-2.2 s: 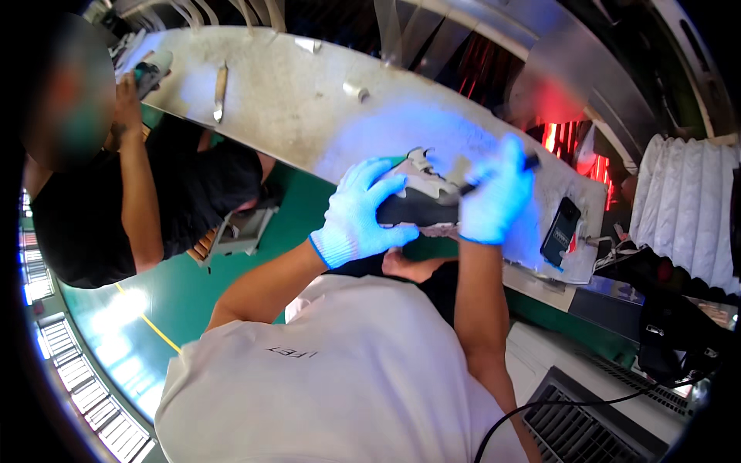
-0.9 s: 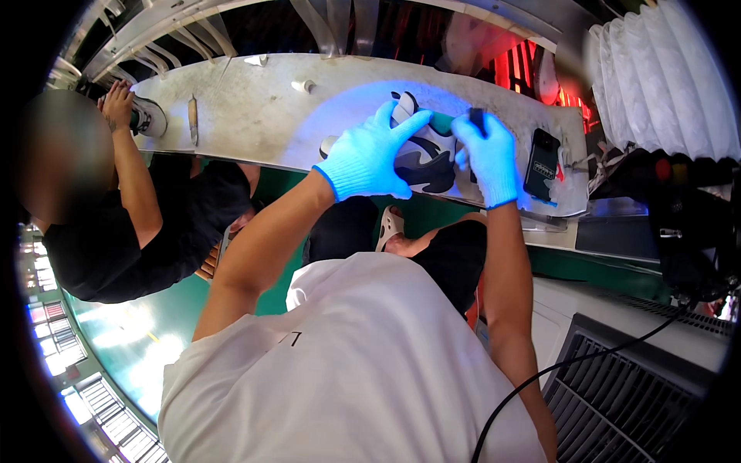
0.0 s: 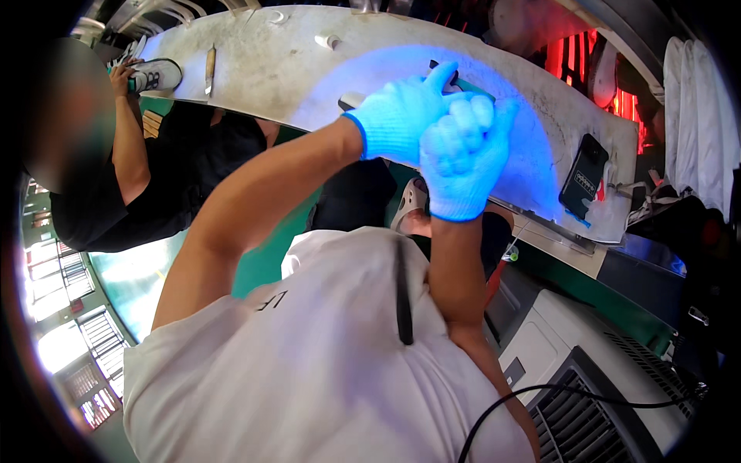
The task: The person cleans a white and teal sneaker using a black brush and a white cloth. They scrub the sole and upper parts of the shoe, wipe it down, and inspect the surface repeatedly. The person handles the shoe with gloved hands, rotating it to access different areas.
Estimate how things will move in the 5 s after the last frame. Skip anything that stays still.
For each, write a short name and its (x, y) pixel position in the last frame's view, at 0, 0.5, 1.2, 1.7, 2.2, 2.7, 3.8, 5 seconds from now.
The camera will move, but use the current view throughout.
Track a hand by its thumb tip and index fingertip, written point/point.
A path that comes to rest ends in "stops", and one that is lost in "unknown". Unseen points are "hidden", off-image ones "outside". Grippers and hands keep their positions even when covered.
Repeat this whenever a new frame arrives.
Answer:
grey, black and teal sneaker with pink sole: (434, 104) (447, 131) (423, 119) (456, 146) (484, 155) (495, 166) (499, 183) (458, 133)
black-handled knife tool: (403, 295) hidden hidden hidden hidden hidden hidden (330, 197)
left hand: (431, 162)/(467, 97) (431, 165)/(481, 104) (398, 209)/(399, 194) (347, 169)/(343, 172) (350, 164)/(346, 168) (350, 167)/(346, 171) (351, 169)/(346, 173) (331, 201)/(327, 199)
right hand: (511, 100)/(492, 135) (365, 250)/(367, 219) (518, 137)/(523, 137) (555, 175)/(561, 175) (562, 163)/(570, 159) (569, 171)/(578, 168) (568, 186)/(578, 185) (543, 166)/(550, 166)

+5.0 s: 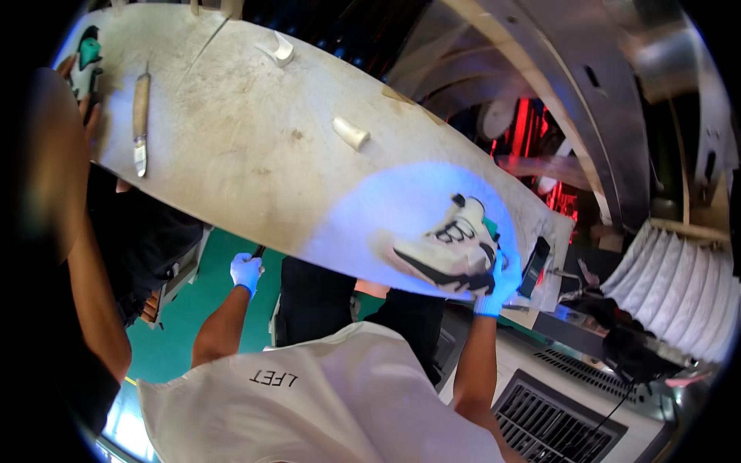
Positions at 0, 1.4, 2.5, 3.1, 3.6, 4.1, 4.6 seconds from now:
grey, black and teal sneaker with pink sole: (454, 247) (453, 256) (459, 272) (459, 271) (460, 273) (450, 279) (446, 281)
black-handled knife tool: (257, 253) (428, 365) (516, 277) (531, 274) (531, 248) (514, 257) (514, 257)
left hand: (258, 259)/(254, 256) (426, 367)/(425, 350) (433, 301)/(494, 243) (445, 297)/(498, 248) (445, 299)/(493, 255) (438, 311)/(489, 286) (429, 315)/(484, 284)
right hand: (498, 252)/(502, 250) (424, 355)/(445, 343) (561, 253)/(543, 247) (557, 244)/(535, 262) (522, 240)/(516, 237) (438, 308)/(469, 263) (445, 315)/(454, 263)

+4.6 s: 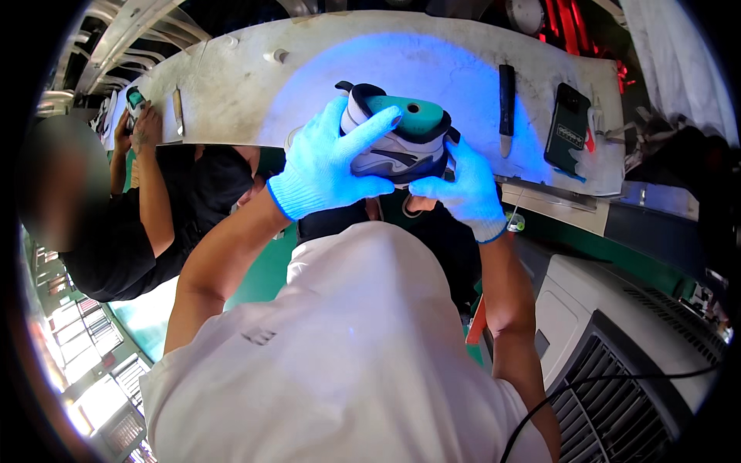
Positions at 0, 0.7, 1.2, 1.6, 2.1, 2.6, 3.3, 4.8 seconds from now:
grey, black and teal sneaker with pink sole: (384, 137) (385, 134) (393, 119) (389, 140) (386, 140) (378, 136) (367, 168) (396, 68)
black-handled knife tool: (506, 108) (506, 108) (495, 93) (477, 133) (477, 131) (469, 130) (461, 128) (482, 122)
left hand: (384, 184)/(402, 117) (385, 179)/(384, 94) (384, 152)/(399, 66) (385, 177)/(395, 104) (390, 178)/(399, 113) (365, 163)/(391, 123) (357, 168)/(363, 138) (384, 103)/(368, 41)
right hand: (415, 190)/(423, 130) (434, 155)/(429, 114) (480, 96)/(490, 86) (456, 119)/(447, 130) (457, 120)/(448, 131) (455, 121)/(442, 125) (444, 122)/(421, 123) (480, 92)/(472, 104)

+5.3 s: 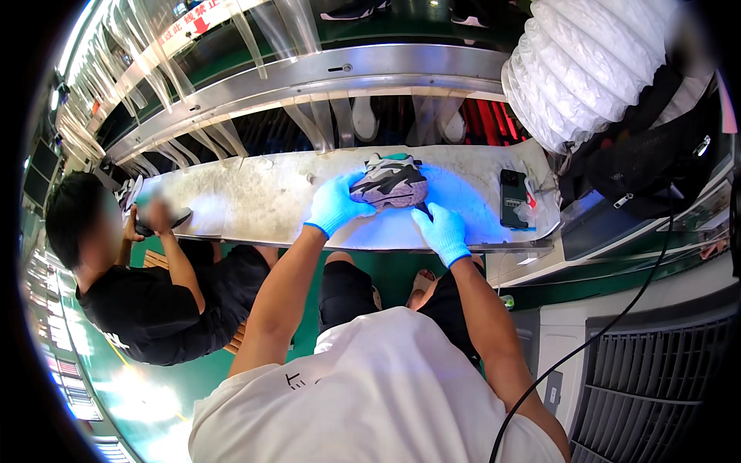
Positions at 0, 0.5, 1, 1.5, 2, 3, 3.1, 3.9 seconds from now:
grey, black and teal sneaker with pink sole: (387, 184) (384, 182) (382, 183) (376, 177) outside hidden hidden hidden
black-handled knife tool: (428, 215) (429, 206) (443, 214) (452, 198) stops
left hand: (372, 211)/(365, 173) (369, 208)/(362, 173) (367, 210)/(358, 176) (361, 204)/(355, 176) outside (424, 127)/(419, 125) (422, 126)/(417, 124) (340, 214)/(382, 228)
right hand: (415, 212)/(428, 218) (415, 203)/(427, 210) (429, 206)/(437, 208) (452, 179)/(465, 169) (449, 184)/(462, 175) (436, 187)/(439, 176) stops

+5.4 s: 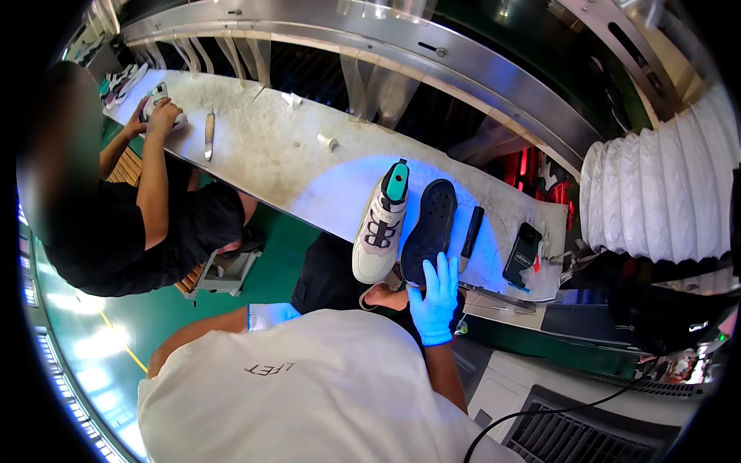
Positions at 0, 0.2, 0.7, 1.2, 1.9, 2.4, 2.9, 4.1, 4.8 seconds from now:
white sneaker upper on teal last: (381, 225) (381, 225) (381, 225) (422, 235) (430, 240) (418, 258) (415, 259) (413, 248) (407, 239)
black and pink shoe sole: (430, 229) (428, 231) (429, 231) (457, 283) (437, 296) (412, 306) (412, 308) (398, 302) (389, 281)
left hand: (306, 327)/(307, 328) (300, 311)/(297, 309) (349, 295)/(361, 262) (428, 260)/(438, 223) (425, 278)/(421, 269) (414, 317)/(391, 299) (420, 312)/(388, 306) (396, 318)/(403, 278) (390, 296)/(392, 258)
right hand: (414, 287)/(427, 263) (415, 284)/(427, 262) (422, 278)/(435, 257) (462, 288)/(475, 275) (457, 286)/(468, 268) (416, 311)/(432, 301) (417, 309)/(431, 309) (373, 297)/(426, 262) (357, 277)/(409, 246)

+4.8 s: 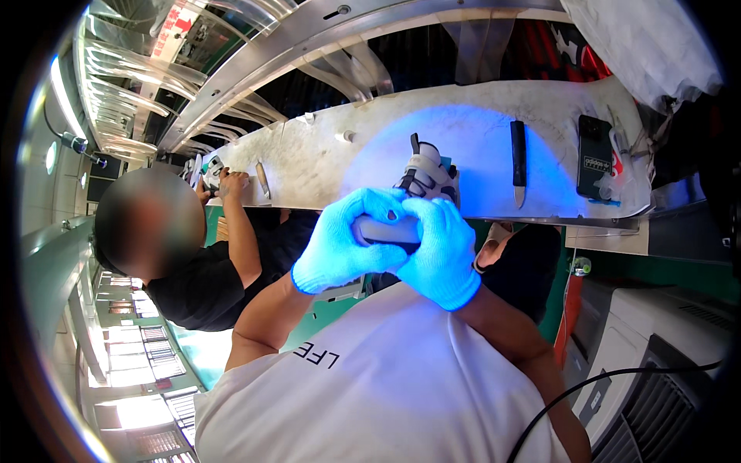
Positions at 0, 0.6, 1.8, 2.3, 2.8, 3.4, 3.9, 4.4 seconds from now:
white sneaker upper on teal last: (415, 194) (406, 196) (403, 174) (401, 176) (404, 198) (398, 202) (397, 200) (402, 196)
black and pink shoe sole: (399, 245) (400, 238) (395, 210) (372, 211) (392, 229) (388, 234) (383, 240) (397, 226)
left hand: (402, 262)/(391, 221) (382, 241)/(376, 206) (375, 218)/(370, 185) (388, 196)/(373, 180) (373, 243)/(382, 192) (364, 249)/(374, 207) (394, 240)/(366, 195) (358, 246)/(386, 181)
right hand: (373, 250)/(405, 202) (391, 250)/(418, 210) (391, 227)/(419, 174) (373, 220)/(393, 172) (394, 245)/(416, 199) (397, 244)/(422, 200) (387, 242)/(405, 199) (412, 244)/(439, 191)

